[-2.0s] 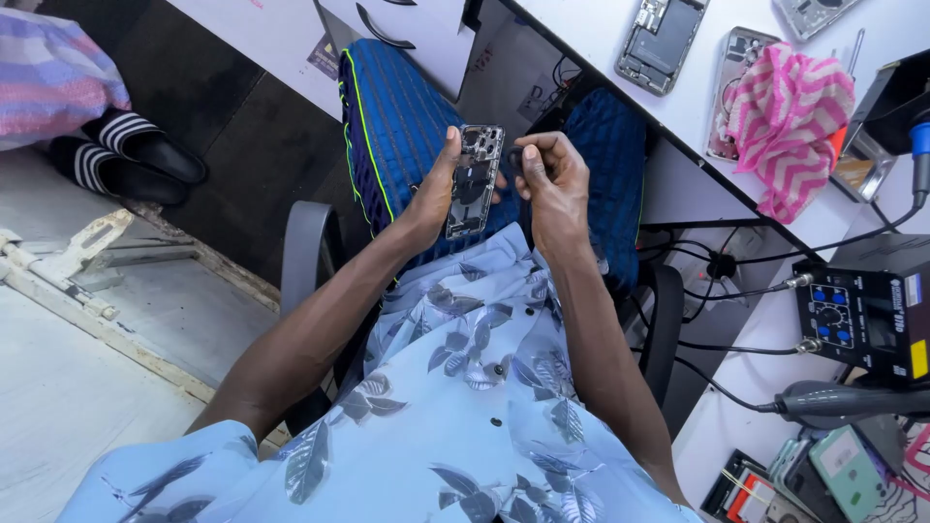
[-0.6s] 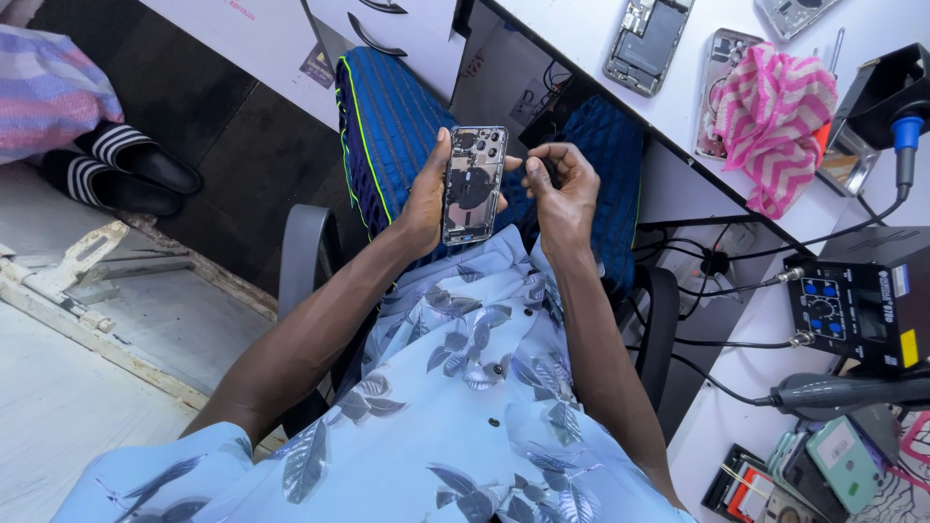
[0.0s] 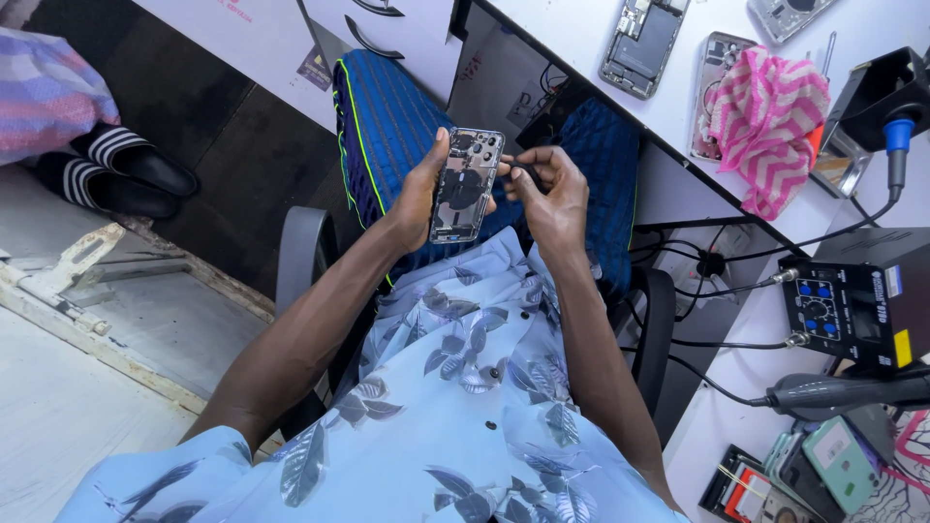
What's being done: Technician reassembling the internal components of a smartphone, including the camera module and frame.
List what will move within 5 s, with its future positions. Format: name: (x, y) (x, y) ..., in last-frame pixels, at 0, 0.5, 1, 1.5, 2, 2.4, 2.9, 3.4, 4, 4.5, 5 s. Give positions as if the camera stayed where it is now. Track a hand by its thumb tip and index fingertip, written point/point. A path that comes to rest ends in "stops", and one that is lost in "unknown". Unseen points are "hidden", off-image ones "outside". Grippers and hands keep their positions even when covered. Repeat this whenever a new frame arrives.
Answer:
blue phone housing with stickers: (466, 185) (452, 170) (476, 193) (481, 192) (486, 195) (486, 194) (495, 180) (503, 164) (504, 178) (499, 181) (506, 151)
thin black pry tool: (529, 173) (511, 159) (534, 190) (529, 184) (530, 191) (530, 190) (532, 190) hidden hidden hidden hidden
left hand: (446, 128)/(502, 152) (417, 108)/(484, 128) (451, 137)/(510, 157) (460, 156)/(486, 152) (475, 159)/(500, 155) (476, 167)/(503, 167) (485, 164)/(510, 171) (496, 175)/(510, 151) (502, 213)/(521, 138) (487, 198)/(521, 137) (492, 188)/(526, 161)
right hand: (517, 168)/(517, 155) (517, 175)/(520, 169) (545, 157)/(549, 157) (505, 166)/(508, 156) (503, 165)/(506, 158) (504, 167)/(505, 159) (508, 169)/(508, 163) (508, 169)/(508, 165) (503, 171)/(503, 171) (505, 178)/(503, 178) (498, 182)/(495, 183)

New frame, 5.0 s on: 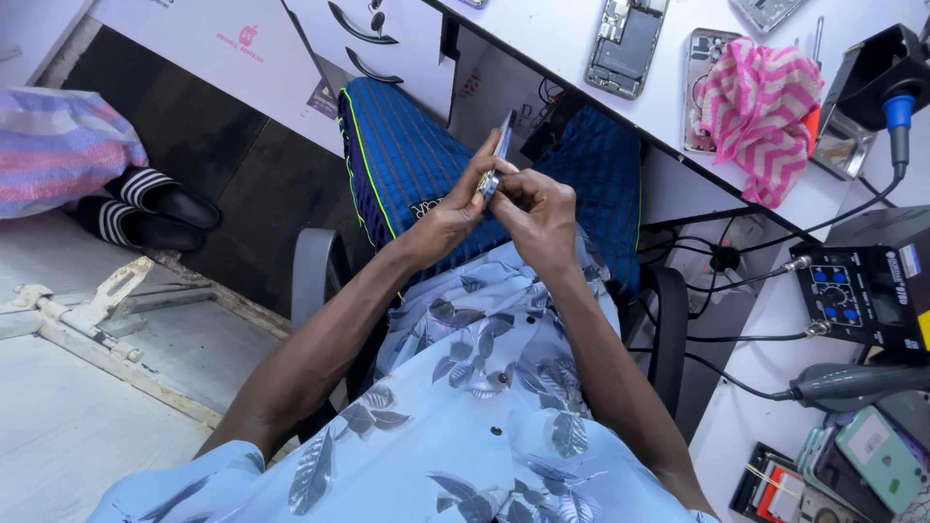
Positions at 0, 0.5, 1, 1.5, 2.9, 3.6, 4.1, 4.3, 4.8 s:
blue phone housing with stickers: (497, 160) (507, 149) (506, 144) (490, 138) (495, 148) (474, 145) (475, 181) (481, 188) (480, 195)
thin black pry tool: hidden (512, 231) hidden hidden (518, 200) (518, 192) hidden hidden hidden
left hand: (485, 195)/(517, 167) (487, 213)/(537, 177) (476, 203)/(517, 143) (463, 178)/(492, 122) (438, 138)/(467, 111) (408, 130)/(445, 101) (431, 140)/(472, 131) (440, 146)/(482, 138) (452, 157)/(486, 150)
right hand: (493, 190)/(490, 191) (495, 204)/(482, 187) (489, 187)/(489, 183) (476, 197)/(471, 177) (519, 178)/(512, 170) (518, 169)/(508, 173) (487, 187)/(494, 164) (496, 180)/(495, 168) (491, 176)/(491, 166)

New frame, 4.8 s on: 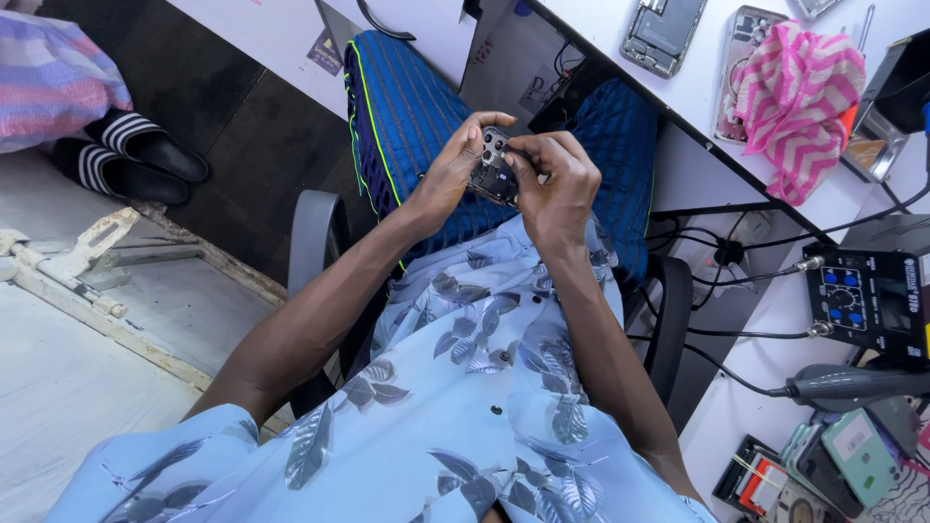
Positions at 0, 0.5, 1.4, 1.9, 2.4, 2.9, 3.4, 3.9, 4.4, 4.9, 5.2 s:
blue phone housing with stickers: (497, 167) (500, 166) (504, 164) (527, 124) (513, 156) (533, 121) (522, 135) (504, 142) (492, 141) (493, 163) (513, 183)
thin black pry tool: hidden hidden hidden hidden hidden hidden (571, 164) (570, 177) (551, 179) (548, 140) hidden
left hand: (471, 124)/(505, 120) (497, 140)/(528, 122) (504, 151)/(520, 114) (513, 168)/(534, 106) (513, 173)/(530, 117) (510, 183)/(544, 122) (493, 144)/(504, 90) (454, 135)/(485, 79) (433, 150)/(479, 63) (475, 164)/(498, 109) (505, 198)/(529, 129)
right hand: (511, 148)/(513, 137) (508, 150)/(509, 145) (518, 153)/(504, 152) (514, 154)/(511, 145) (527, 148)/(514, 149) (517, 163)/(517, 152) (572, 141)/(565, 128) (579, 130)/(581, 122) (557, 143)/(561, 127) (534, 143)/(541, 133) (528, 147)/(530, 128)

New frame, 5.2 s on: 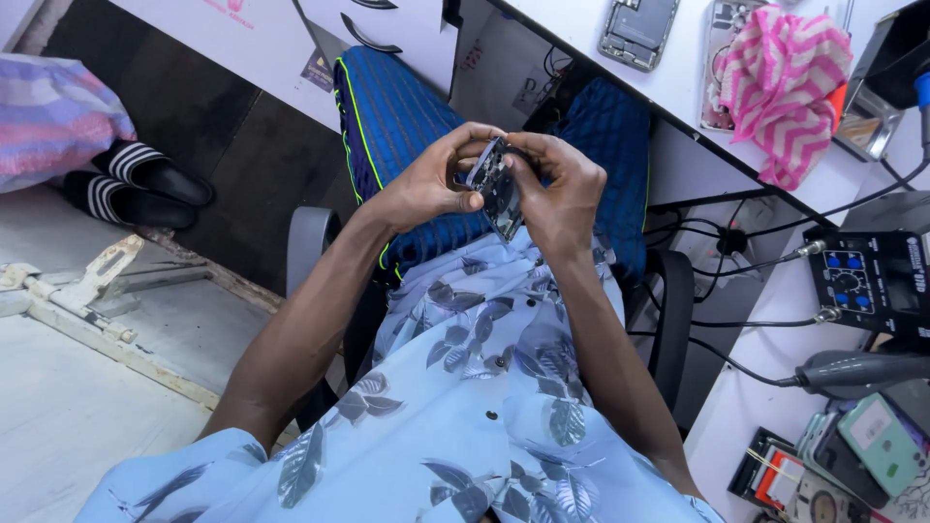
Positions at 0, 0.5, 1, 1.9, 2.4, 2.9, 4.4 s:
blue phone housing with stickers: (497, 187) (498, 180) (497, 188) (500, 165) (505, 178) stops
left hand: (487, 204)/(510, 132) (489, 193)/(514, 119) (482, 189)/(513, 117) (509, 196)/(515, 116) (506, 195)/(519, 123) (517, 216)/(523, 131) (506, 223)/(525, 141)
right hand: (510, 151)/(509, 131) (514, 146)/(512, 139) (511, 152)/(510, 143) (508, 150)/(510, 139) (519, 146)/(518, 141) (515, 157)/(516, 151) (506, 165)/(509, 159)

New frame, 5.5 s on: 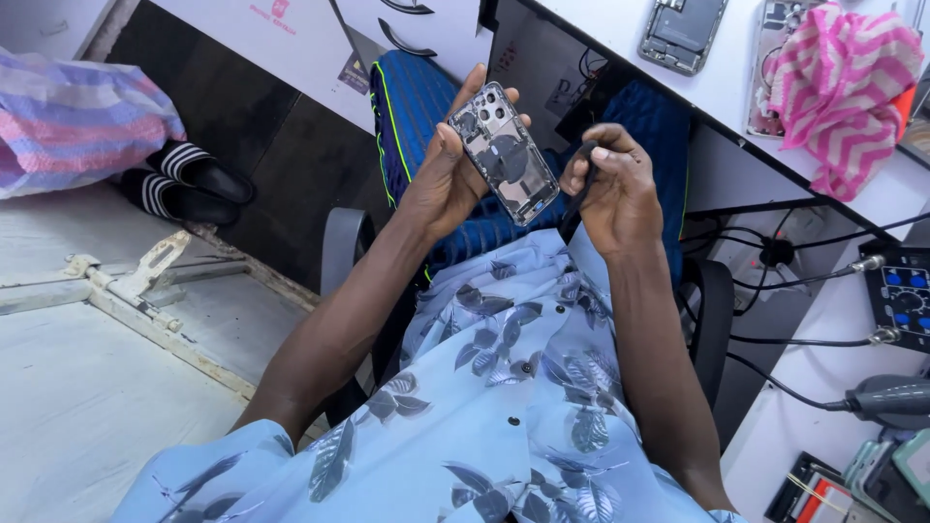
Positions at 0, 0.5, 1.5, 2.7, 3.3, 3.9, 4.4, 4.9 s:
blue phone housing with stickers: (504, 153) (500, 151) (642, 195) (629, 169) (597, 134) (508, 147) (472, 159) (482, 196)
left hand: (445, 129)/(483, 71) (472, 147)/(477, 67) (437, 107)/(472, 63) (438, 107)/(490, 80) (445, 105)/(491, 90) (464, 134)/(522, 121) (434, 129)/(491, 142) (457, 162)/(504, 174)
right hand: (592, 154)/(587, 139) (486, 209)/(518, 155) (689, 268)/(558, 267) (669, 214)/(565, 168) (654, 188)/(554, 147) (499, 200)/(525, 169) (504, 195)/(516, 171) (823, 76)/(906, 3)

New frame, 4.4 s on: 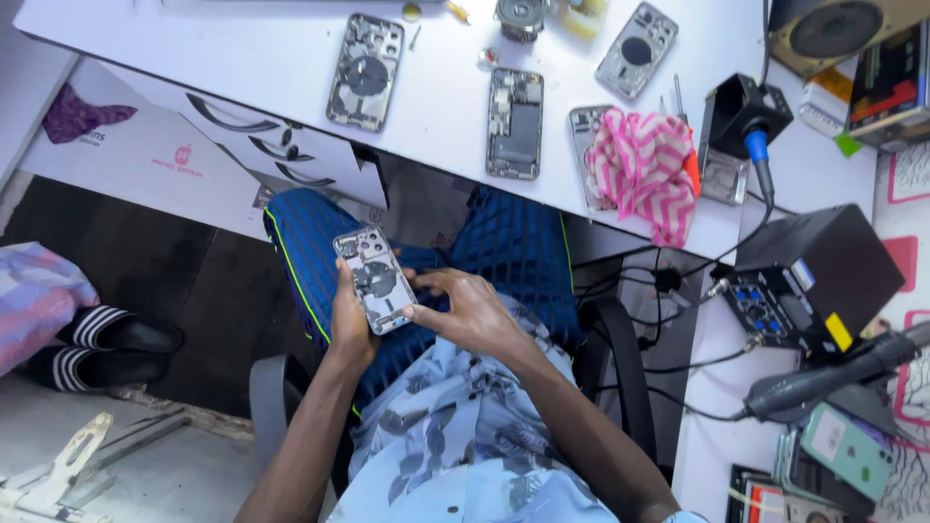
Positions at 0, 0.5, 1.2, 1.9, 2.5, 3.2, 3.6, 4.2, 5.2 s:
blue phone housing with stickers: (375, 279) (396, 303) (442, 177) (439, 166) (448, 173) (366, 185) (324, 201) (342, 181) (394, 220)
pink and white zigzag cloth: (644, 169) (644, 169) (728, 74) outside outside outside outside outside outside
phone housing with pinkish coil ring: (587, 154) (587, 154) (587, 154) (587, 154) (510, 140) (412, 238) (372, 249) (389, 233) (423, 236)
silver phone housing with black coil: (636, 51) (636, 51) (636, 51) (636, 51) (636, 51) (636, 51) (636, 51) (634, 54) (430, 190)
left hand: (336, 258)/(393, 252) (364, 282)/(413, 276) (408, 148)/(451, 150) (415, 130)/(459, 144) (432, 155)/(463, 152) (380, 202)/(434, 198) (341, 211)/(390, 213) (361, 200)/(403, 189) (366, 199)/(435, 178)
right hand: (405, 311)/(414, 282) (618, 169)/(650, 114) (767, 54)/(805, 18) (585, 169)/(634, 110) (496, 170)/(532, 70) outside outside (636, 24)/(661, 13) (393, 199)/(383, 126)

